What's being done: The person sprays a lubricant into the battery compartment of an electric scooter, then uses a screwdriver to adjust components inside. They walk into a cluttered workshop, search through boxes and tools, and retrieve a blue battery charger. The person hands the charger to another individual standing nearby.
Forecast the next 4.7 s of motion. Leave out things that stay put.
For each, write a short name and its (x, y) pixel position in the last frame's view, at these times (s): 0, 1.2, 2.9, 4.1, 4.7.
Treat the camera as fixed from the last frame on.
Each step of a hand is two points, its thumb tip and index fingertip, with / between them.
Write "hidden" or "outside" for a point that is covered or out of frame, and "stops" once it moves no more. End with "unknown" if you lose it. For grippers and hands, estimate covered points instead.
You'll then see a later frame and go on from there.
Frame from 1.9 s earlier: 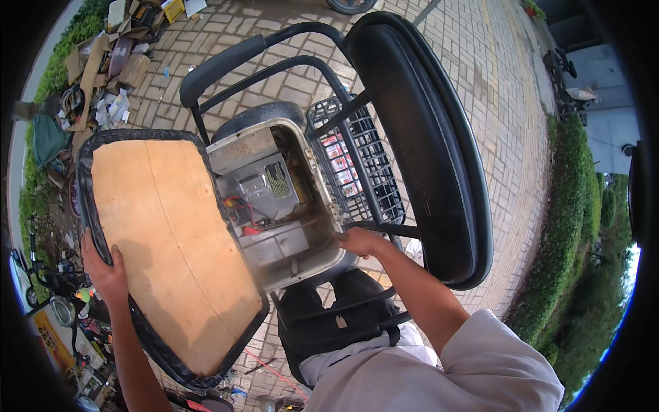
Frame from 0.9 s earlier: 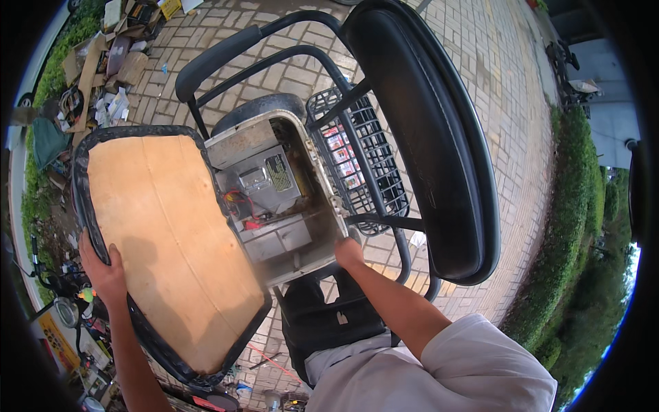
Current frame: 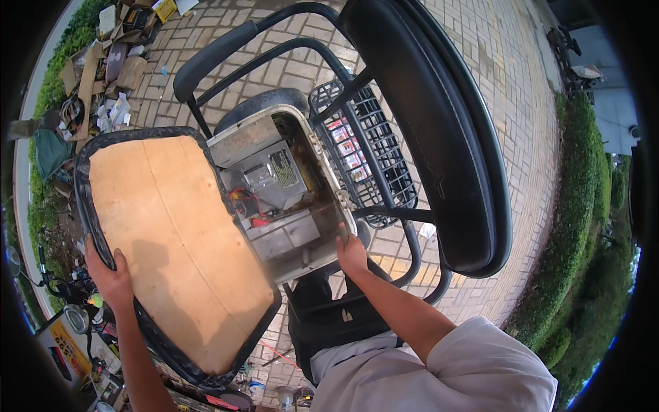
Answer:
black hinged seat with plywood underside: (177, 250) (177, 245) (186, 253) (184, 261) (185, 263)
slim metal file with handle: (343, 233) (350, 183) (540, 261) (352, 214) (357, 243)
left hand: (112, 251)/(89, 235) (111, 251)/(89, 233) (116, 237)/(93, 223) (160, 322)/(133, 312) (160, 323)/(132, 313)
right hand: (339, 235)/(346, 238) (348, 193)/(349, 181) (529, 285)/(517, 276) (347, 220)/(356, 222) (372, 225)/(361, 234)

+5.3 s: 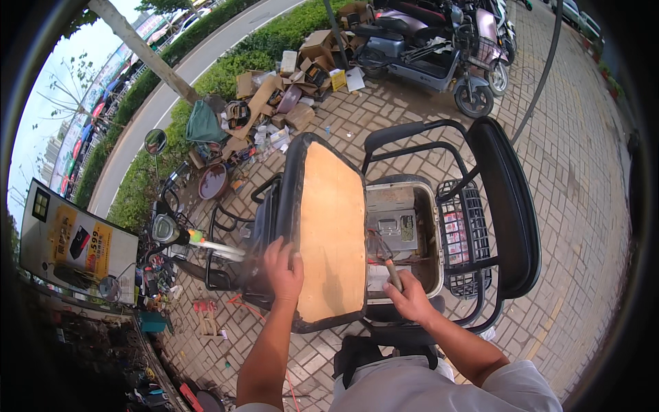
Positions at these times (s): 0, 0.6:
black hinged seat with plywood underside: (324, 235) (292, 230)
slim metal file with handle: (392, 272) (255, 266)
left hand: (297, 257)/(290, 245) (256, 275)/(253, 272)
right hand: (387, 287)/(393, 287) (305, 314)/(313, 297)

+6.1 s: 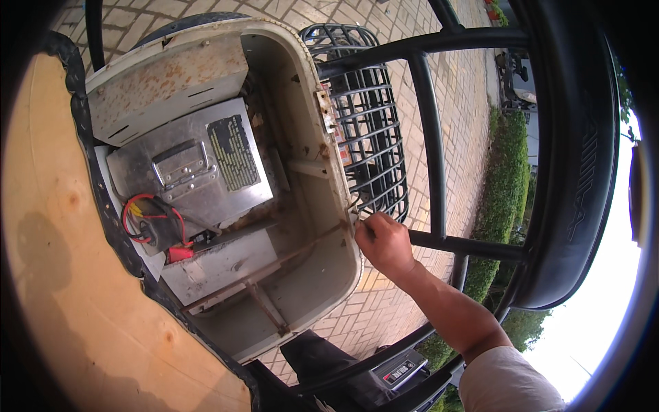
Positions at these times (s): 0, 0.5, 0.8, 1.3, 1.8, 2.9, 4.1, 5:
black hinged seat with plywood underside: (77, 278) (77, 278) (77, 278) (69, 304) (81, 278) (69, 311) stops
right hand: (359, 226)/(369, 231) (358, 225)/(367, 228) (395, 241)/(391, 254) unknown

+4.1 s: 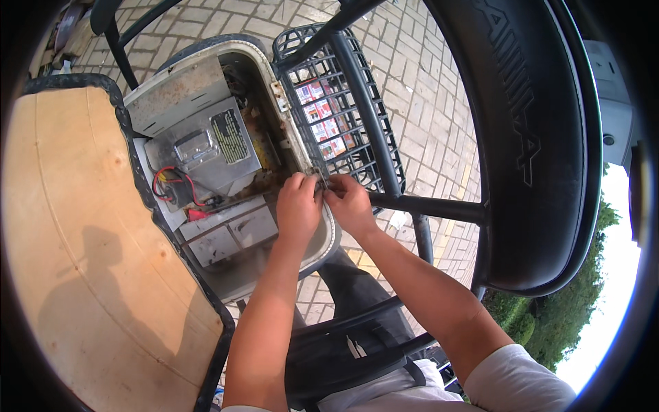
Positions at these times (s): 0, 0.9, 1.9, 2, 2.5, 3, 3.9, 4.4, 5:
left hand: (319, 191)/(316, 179) (312, 189)/(309, 180) (308, 180)/(302, 171) (312, 183)/(307, 174) (326, 180)/(321, 171) (314, 181)/(308, 168) (315, 177)/(311, 170) (311, 178)/(310, 171) (296, 176)/(294, 167)
right hand: (328, 192)/(330, 180) (330, 190)/(325, 181) (333, 164)/(332, 161) (332, 162)/(331, 162) (334, 159)/(326, 168) (333, 161)/(333, 167) (326, 168)/(325, 172) (333, 165)/(328, 170) (335, 165)/(329, 171)

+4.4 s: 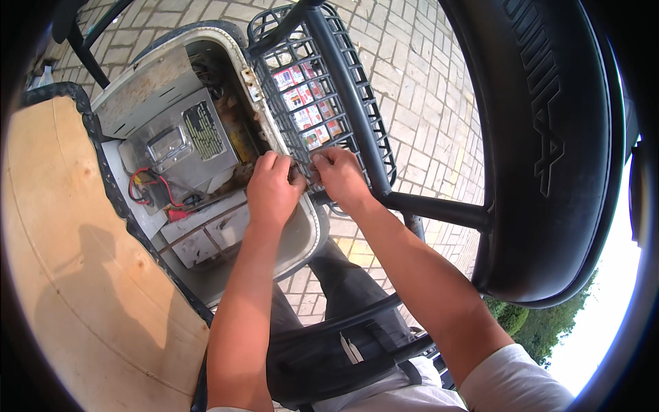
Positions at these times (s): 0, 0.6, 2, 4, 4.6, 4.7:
left hand: (292, 172)/(290, 165) (275, 170)/(273, 161) (302, 199)/(302, 188) (261, 114)/(256, 88) (259, 102)/(256, 91) (256, 104)/(253, 93)
right hand: (316, 157)/(311, 162) (317, 156)/(312, 163) (322, 184)/(315, 189) (276, 93)/(275, 101) stops

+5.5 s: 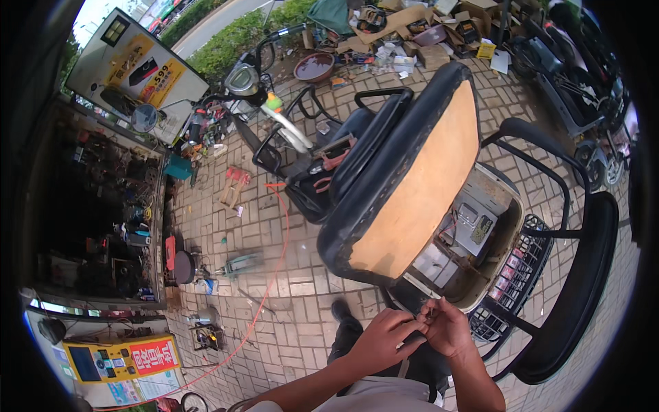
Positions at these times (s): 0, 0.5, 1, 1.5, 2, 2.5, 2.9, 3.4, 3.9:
left hand: (417, 340)/(420, 320) (176, 332)/(183, 321) (145, 274)/(149, 276) (148, 236)/(153, 235) (135, 226)/(139, 229) (114, 234)/(115, 236) (115, 238)/(112, 242) stops
right hand: (445, 299)/(431, 305) (275, 293)/(275, 295) (185, 211)/(186, 215) (171, 185)/(171, 186) (146, 183)/(146, 186) (126, 197)/(126, 197) (120, 216)/(120, 217) (122, 235)/(123, 235) (115, 225)/(116, 224)

